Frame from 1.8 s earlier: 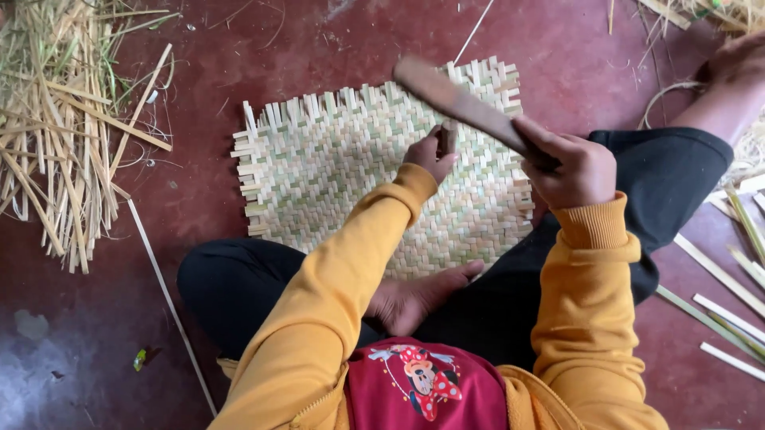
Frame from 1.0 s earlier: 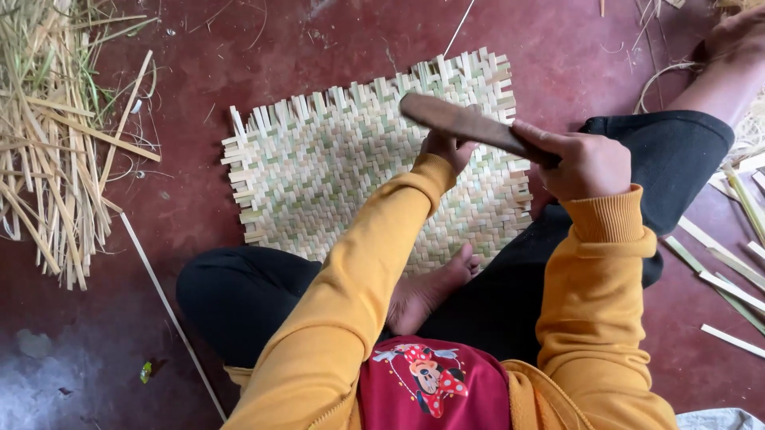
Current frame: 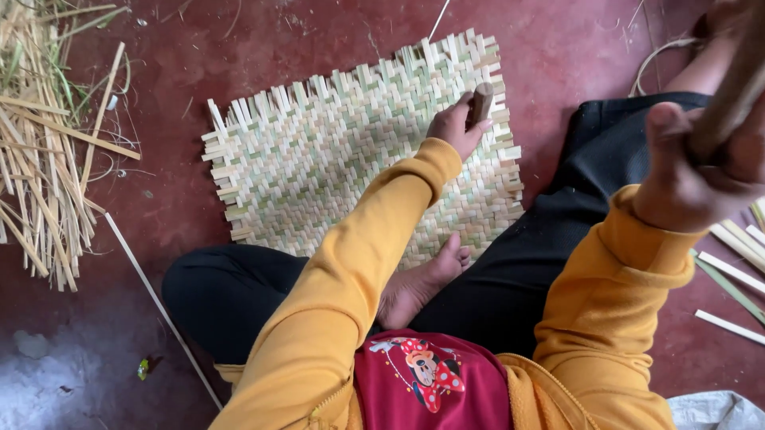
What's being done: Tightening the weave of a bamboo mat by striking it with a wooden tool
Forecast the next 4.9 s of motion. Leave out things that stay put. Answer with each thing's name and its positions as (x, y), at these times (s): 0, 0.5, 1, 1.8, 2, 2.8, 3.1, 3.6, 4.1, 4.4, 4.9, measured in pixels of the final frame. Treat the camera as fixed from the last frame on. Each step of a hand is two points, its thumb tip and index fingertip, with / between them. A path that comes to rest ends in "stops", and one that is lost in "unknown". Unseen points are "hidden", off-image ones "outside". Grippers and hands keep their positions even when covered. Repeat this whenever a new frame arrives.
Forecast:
long flat wooden mallet: (735, 78) (507, 93) (507, 90) (667, 31) (522, 69) (526, 44) (530, 33) (708, 34) (529, 35) (489, 78) (670, 45)
short wooden peg: (479, 106) (481, 112) (479, 106) (480, 101) (486, 100) (481, 96) (459, 100) (457, 110) (460, 101) (464, 97) (426, 116)
left hand: (486, 124)/(474, 95) (489, 122)/(485, 100) (486, 120)/(481, 98) (486, 119)/(480, 96) (487, 111)/(488, 99) (484, 117)/(480, 96) (471, 106)/(462, 97) (466, 122)/(458, 99) (471, 118)/(464, 98) (475, 113)/(469, 95) (438, 126)/(427, 121)
right hand: (666, 104)/(735, 101) (572, 124)/(562, 88) (575, 139)/(557, 93) (618, 98)/(665, 79) (592, 110)/(588, 72) (588, 108)/(594, 61) (561, 112)/(588, 59) (621, 88)/(701, 53) (566, 87)/(576, 46) (554, 113)/(545, 86) (573, 78)/(572, 91)

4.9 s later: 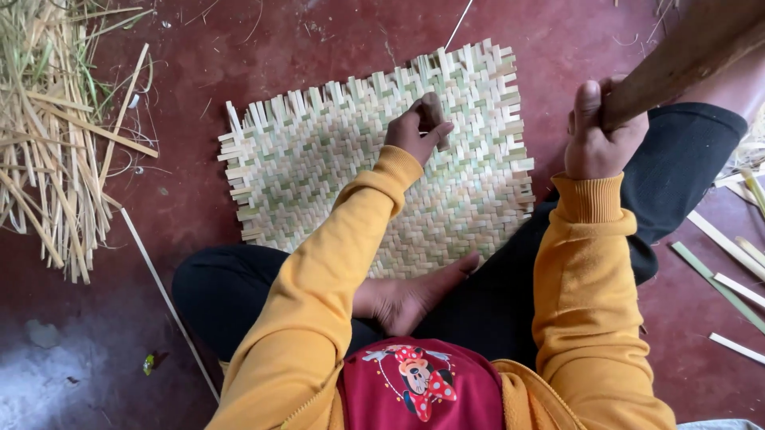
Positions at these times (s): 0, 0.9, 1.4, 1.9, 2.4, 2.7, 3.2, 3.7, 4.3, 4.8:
long flat wooden mallet: (687, 54) (661, 65) (591, 52) (640, 63) (570, 45) (431, 100) (621, 69) (490, 49) (517, 53) (507, 56)
short wooden peg: (435, 118) (439, 119) (411, 126) (415, 127) (420, 122) (410, 127) (392, 130) (395, 128) (364, 139) (364, 138)
left hand: (446, 128)/(436, 123) (451, 136)/(442, 112) (423, 137)/(414, 130) (427, 141)/(417, 123) (430, 138)/(421, 118) (421, 137)/(414, 132) (400, 146)/(393, 136) (403, 145)/(396, 133) (379, 153)/(371, 146) (375, 152)/(368, 143)
right hand: (586, 84)/(585, 97) (581, 81)/(594, 64) (553, 88)/(580, 57) (579, 79)/(621, 56) (529, 93)/(555, 72) (489, 118)/(483, 93) (560, 88)/(611, 60) (497, 95)/(506, 55) (496, 106)/(517, 72) (479, 97)/(481, 90)

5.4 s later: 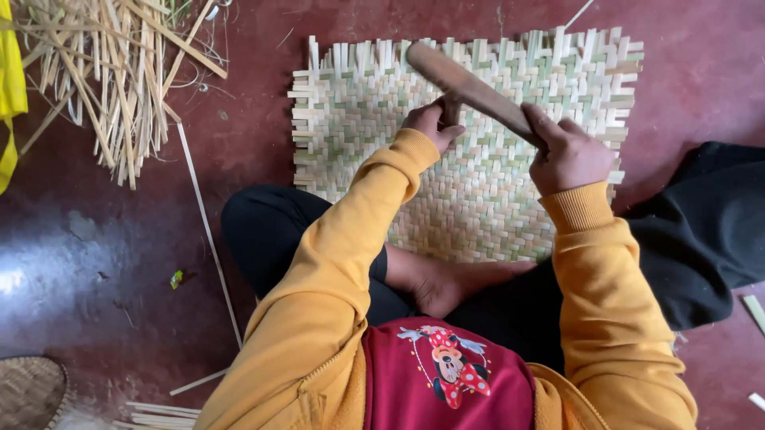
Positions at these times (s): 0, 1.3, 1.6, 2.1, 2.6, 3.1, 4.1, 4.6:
long flat wooden mallet: (478, 94) (577, 68) (462, 102) (590, 68) (678, 27) (551, 18) (699, 39) (415, 80)
short wooden peg: (451, 113) (431, 115) (433, 115) (429, 121) (451, 117) (455, 109) (434, 103) (433, 106)
left hand: (463, 136)/(451, 123) (436, 136)/(428, 120) (442, 137)/(431, 125) (438, 133)/(426, 126) (450, 132)/(445, 122) (456, 124)/(451, 117) (435, 124)/(432, 108) (440, 122)/(433, 115)
right hand: (546, 132)/(529, 102) (570, 114)/(588, 70) (525, 156)/(511, 122) (547, 154)/(588, 114) (618, 90)/(685, 24) (572, 86)/(573, 34) (652, 61)/(709, 4) (486, 144)/(474, 104)

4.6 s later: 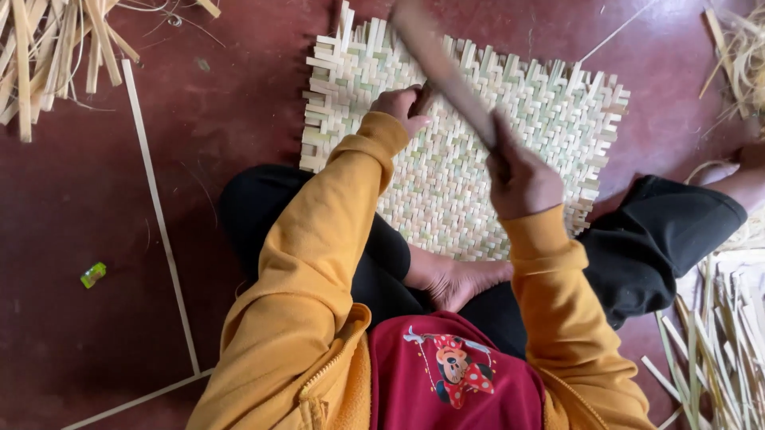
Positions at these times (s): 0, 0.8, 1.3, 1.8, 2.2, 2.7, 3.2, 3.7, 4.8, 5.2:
long flat wooden mallet: (445, 74) (597, 54) (517, 48) (420, 87) (552, 31) (398, 85) (418, 50) (379, 78) (591, 22) (395, 76)
short wooden peg: (422, 102) (392, 90) (396, 94) (391, 94) (372, 88) (372, 98) (354, 87) (351, 93) (356, 90) (358, 84)
left hand: (426, 120)/(419, 111) (396, 108)/(390, 89) (401, 114)/(392, 96) (398, 111)/(391, 93) (378, 107)/(369, 87) (382, 115)/(372, 98) (360, 109)/(351, 93) (357, 111)/(347, 92) (357, 108)/(349, 92) (362, 111)/(351, 86)
right hand: (497, 155)/(502, 114) (549, 146)/(611, 86) (495, 131)/(520, 99) (472, 153)/(478, 126) (520, 130)/(540, 91) (459, 154)/(462, 138) (458, 146)/(466, 133) (446, 138)/(455, 116) (506, 90)/(526, 78) (454, 137)/(461, 118)

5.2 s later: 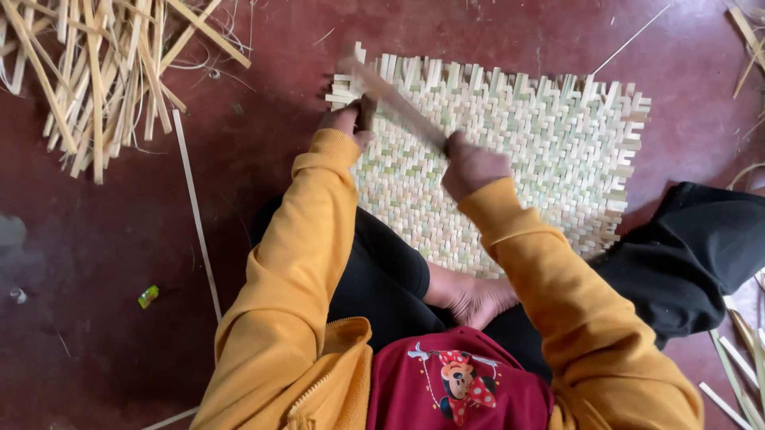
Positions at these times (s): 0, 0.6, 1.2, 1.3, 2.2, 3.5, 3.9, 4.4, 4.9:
long flat wooden mallet: (398, 104) (584, 56) (422, 93) (479, 74) (507, 55) (479, 120) (469, 118) (701, 95) (530, 66)
short wooden peg: (367, 115) (388, 115) (390, 113) (392, 119) (411, 117) (430, 119) (431, 122) (444, 125) (444, 122)
left hand: (373, 138)/(361, 117) (391, 134)/(382, 121) (397, 139)/(388, 119) (399, 139)/(387, 120) (414, 141)/(404, 120) (433, 143)/(424, 122) (434, 143)/(426, 127) (446, 144)/(438, 129) (450, 143)/(440, 126)
right hand: (461, 155)/(466, 135) (532, 134)/(545, 125) (482, 161)/(486, 153) (488, 156)/(493, 149) (510, 146)/(519, 137) (527, 165)/(532, 172) (518, 187)/(519, 182) (637, 148)/(658, 144) (558, 155)/(567, 151)

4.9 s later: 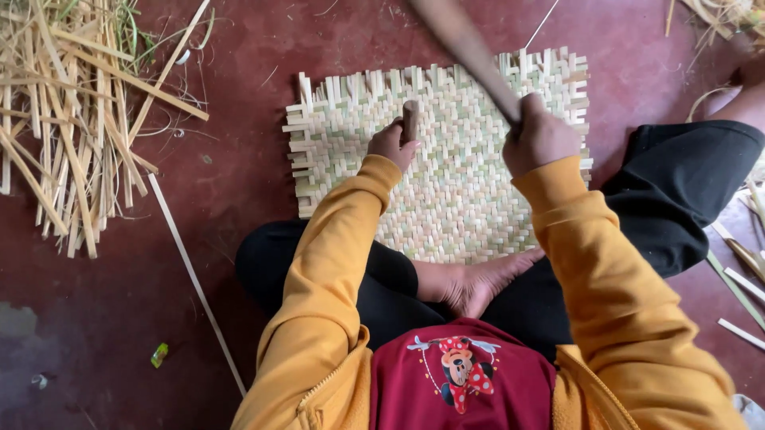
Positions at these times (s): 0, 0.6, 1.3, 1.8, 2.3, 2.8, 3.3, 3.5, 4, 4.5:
long flat wooden mallet: (470, 54) (511, 68) (455, 117) (470, 115) (573, 82) (764, 66) (555, 31) (746, 58) (580, 50) (457, 114)
short wooden peg: (409, 123) (421, 118) (424, 131) (421, 124) (427, 129) (425, 131) (424, 133) (420, 134) (430, 132) (429, 131)
left hand: (419, 142)/(407, 128) (432, 136)/(419, 128) (435, 145)/(423, 140) (430, 145)/(415, 127) (434, 135)/(422, 125) (435, 139)/(421, 119) (433, 138)/(423, 125) (431, 136)/(420, 131) (441, 140)/(430, 130) (446, 135)/(433, 128)
right hand: (518, 131)/(526, 125) (538, 164)/(548, 158) (536, 162)/(534, 146) (522, 173)/(531, 170) (565, 166)/(586, 145) (674, 116)/(755, 77) (598, 99)/(602, 50) (690, 99)/outside (576, 117)/(599, 75) (532, 151)/(530, 142)

